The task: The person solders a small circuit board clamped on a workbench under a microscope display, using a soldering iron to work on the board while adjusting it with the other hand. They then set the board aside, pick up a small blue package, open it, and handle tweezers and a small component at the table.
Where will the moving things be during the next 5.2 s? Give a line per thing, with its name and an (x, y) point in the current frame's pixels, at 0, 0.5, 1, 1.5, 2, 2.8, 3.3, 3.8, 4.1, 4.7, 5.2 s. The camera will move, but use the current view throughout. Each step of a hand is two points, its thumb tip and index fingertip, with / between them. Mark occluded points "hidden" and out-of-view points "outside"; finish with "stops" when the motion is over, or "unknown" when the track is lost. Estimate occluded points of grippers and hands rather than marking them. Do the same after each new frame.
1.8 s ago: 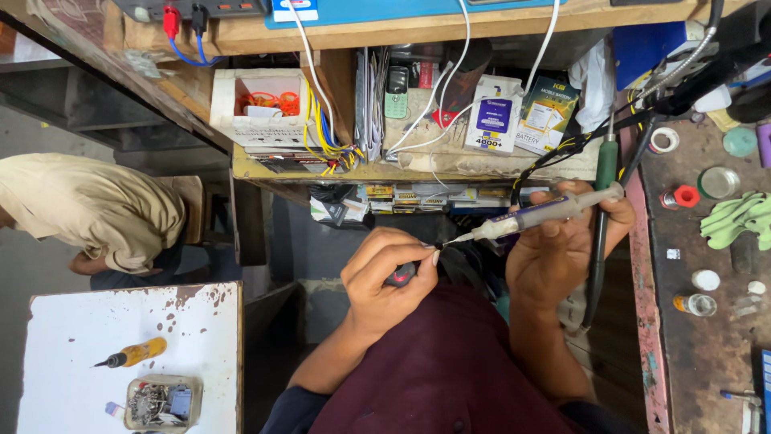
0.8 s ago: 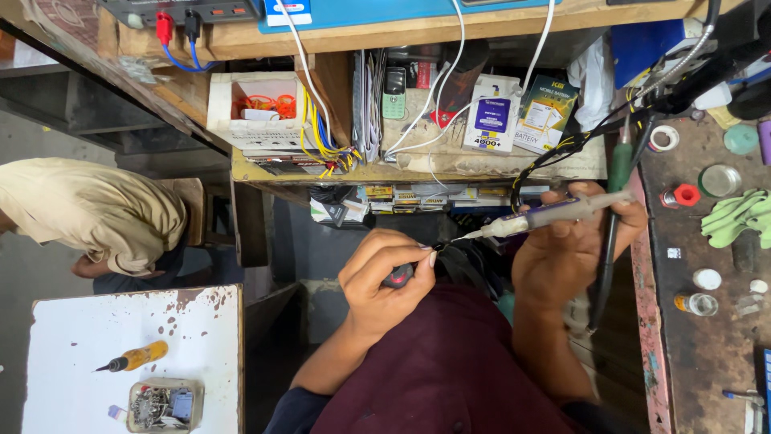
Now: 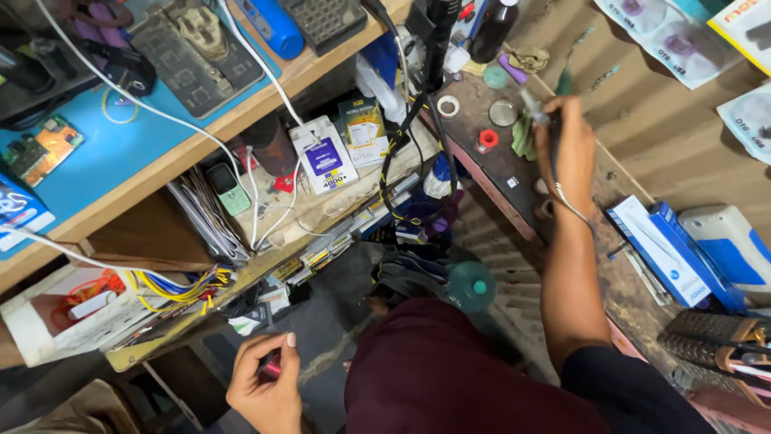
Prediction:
green-handled soldering iron: (563, 94) (474, 119) (372, 147) (256, 179) (231, 165) (232, 169) (228, 167) (274, 163) (249, 170) (245, 169) (259, 148)
flux syringe: (532, 106) (519, 127) (519, 127) hidden hidden hidden hidden hidden hidden hidden hidden
small spool of red jumper wire: (270, 366) (246, 338) (125, 220) (147, 198) (135, 193) (138, 188) (135, 183) (156, 265) (183, 272) (187, 253) (196, 238)
left hand: (292, 337)/(284, 336) (258, 304)/(249, 304) (134, 191)/(122, 193) (152, 184)/(137, 179) (145, 182)/(130, 174) (144, 174)/(126, 168) (144, 175)/(128, 167) (193, 235)/(175, 229) (220, 244)/(204, 236) (227, 231)/(214, 218) (217, 249)/(198, 210)

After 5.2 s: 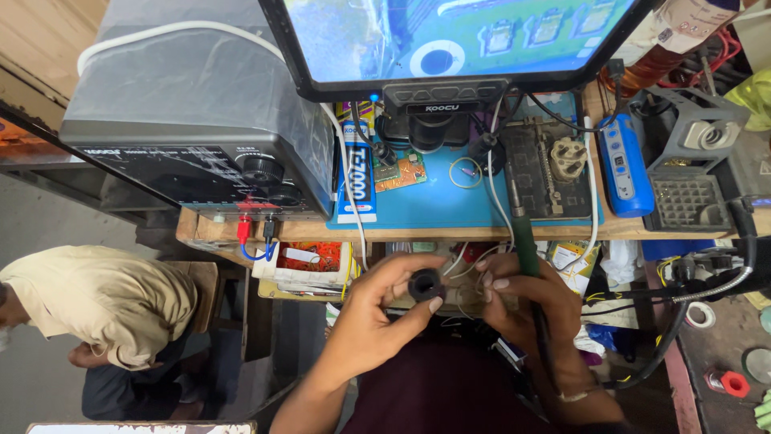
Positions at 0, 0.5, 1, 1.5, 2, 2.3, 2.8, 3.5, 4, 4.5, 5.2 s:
green-handled soldering iron: (526, 251) (482, 249) (501, 244) (522, 251) (501, 252) (481, 239) (475, 223) (474, 201) (473, 200) (480, 196) (480, 197)
small spool of red jumper wire: (425, 286) (401, 302) (399, 297) (387, 237) (401, 214) hidden hidden hidden hidden hidden hidden
left hand: (434, 305)/(444, 266) (443, 309)/(437, 291) (433, 295)/(430, 288) (410, 220)/(406, 214) (412, 195)/(405, 196) (410, 197)/(405, 195) (410, 194)/(406, 194) (410, 188)/(405, 183) stops
right hand: (481, 289)/(504, 279) (451, 302)/(466, 282) (463, 305)/(482, 278) (509, 285)/(511, 274) (493, 281)/(488, 269) (487, 266)/(496, 237) (475, 233)/(488, 217) (469, 207)/(474, 193) (469, 205)/(473, 192) (474, 202)/(482, 184) (477, 201)/(484, 187)

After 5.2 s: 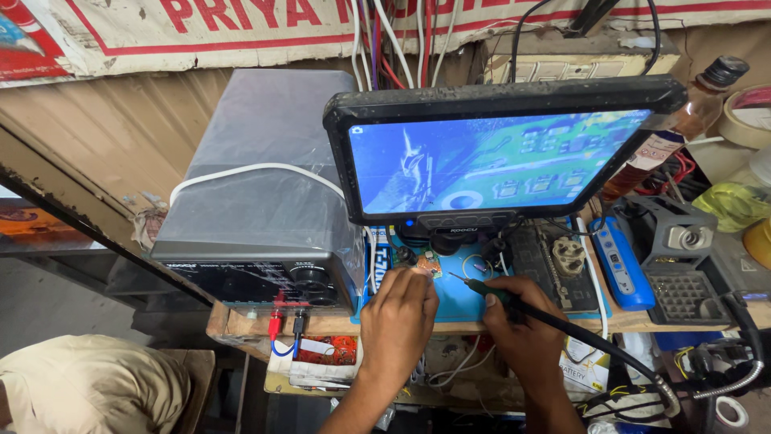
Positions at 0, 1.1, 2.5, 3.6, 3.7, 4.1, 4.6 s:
green-handled soldering iron: (492, 292) (500, 296) (511, 330) (517, 352) (516, 356) (546, 350) (493, 322)
small spool of red jumper wire: hidden hidden (408, 324) (425, 390) (424, 390) (415, 328) (418, 303)
left hand: (428, 288)/(424, 283) (425, 281)/(420, 280) (430, 302)/(429, 294) (466, 379)/(463, 361) (462, 378)/(462, 362) (443, 315)/(441, 307) (429, 285)/(425, 281)
right hand: (489, 296)/(494, 282) (503, 301)/(507, 289) (516, 343)/(520, 325) (474, 376)/(499, 363) (473, 375)/(497, 365) (512, 371)/(524, 358) (489, 343)/(489, 305)

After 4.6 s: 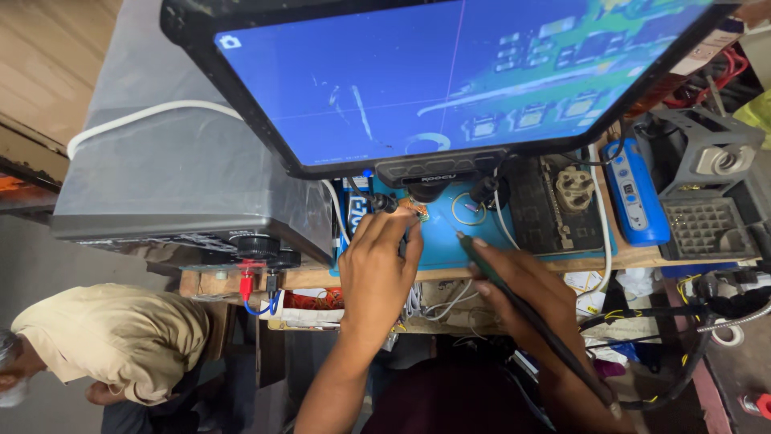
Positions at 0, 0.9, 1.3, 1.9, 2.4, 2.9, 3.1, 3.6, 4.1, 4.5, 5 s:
green-handled soldering iron: (484, 262) (483, 260) (482, 261) (477, 257) (483, 229) (482, 218) (482, 218) (482, 217) (485, 223) (536, 283) (755, 91)
right hand: (481, 282)/(481, 244) (480, 262)/(484, 244) (477, 264)/(481, 244) (468, 261)/(472, 241) (477, 235)/(478, 216) (474, 217)/(478, 206) (477, 218)/(480, 207) (477, 219)/(481, 207) (483, 225)/(488, 214) (534, 282)/(541, 261) (503, 135)/(673, 117)

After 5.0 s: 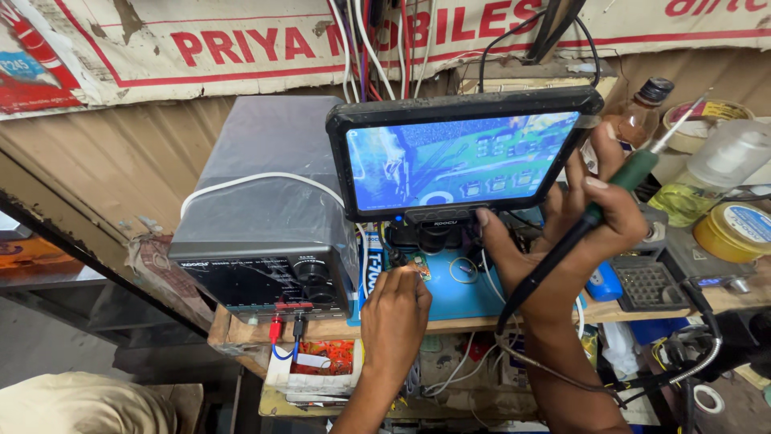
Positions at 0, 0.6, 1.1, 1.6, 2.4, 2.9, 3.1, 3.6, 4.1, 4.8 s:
green-handled soldering iron: (624, 181) (627, 194) (528, 335) (506, 318) (479, 300) (471, 304) (469, 304) (464, 303) (462, 299) (464, 294)
right hand: (485, 210)/(584, 194) (494, 214)/(587, 202) (534, 360)/(543, 331) (509, 322)/(505, 307) (481, 304)/(480, 290) (464, 306)/(467, 291) (460, 307)/(463, 291) (454, 306)/(459, 290) (453, 302)/(456, 287) (453, 296)/(456, 281)

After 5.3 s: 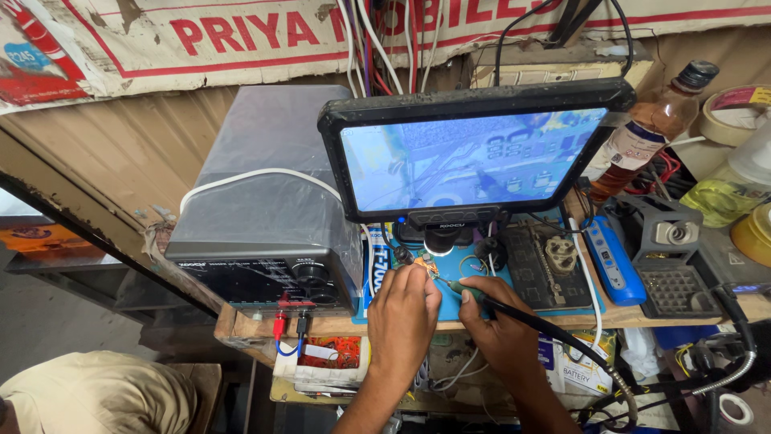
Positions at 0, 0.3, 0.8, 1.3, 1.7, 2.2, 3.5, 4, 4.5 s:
green-handled soldering iron: (475, 294) (475, 294) (475, 294) (475, 293) (476, 294) (478, 294) (697, 410) (696, 416) (647, 393)
right hand: (462, 296)/(465, 281) (462, 295)/(466, 281) (463, 295)/(466, 281) (463, 295)/(466, 281) (463, 295)/(467, 281) (466, 296)/(468, 281) (736, 431)/(691, 401) outside/(690, 410) (678, 415)/(655, 389)

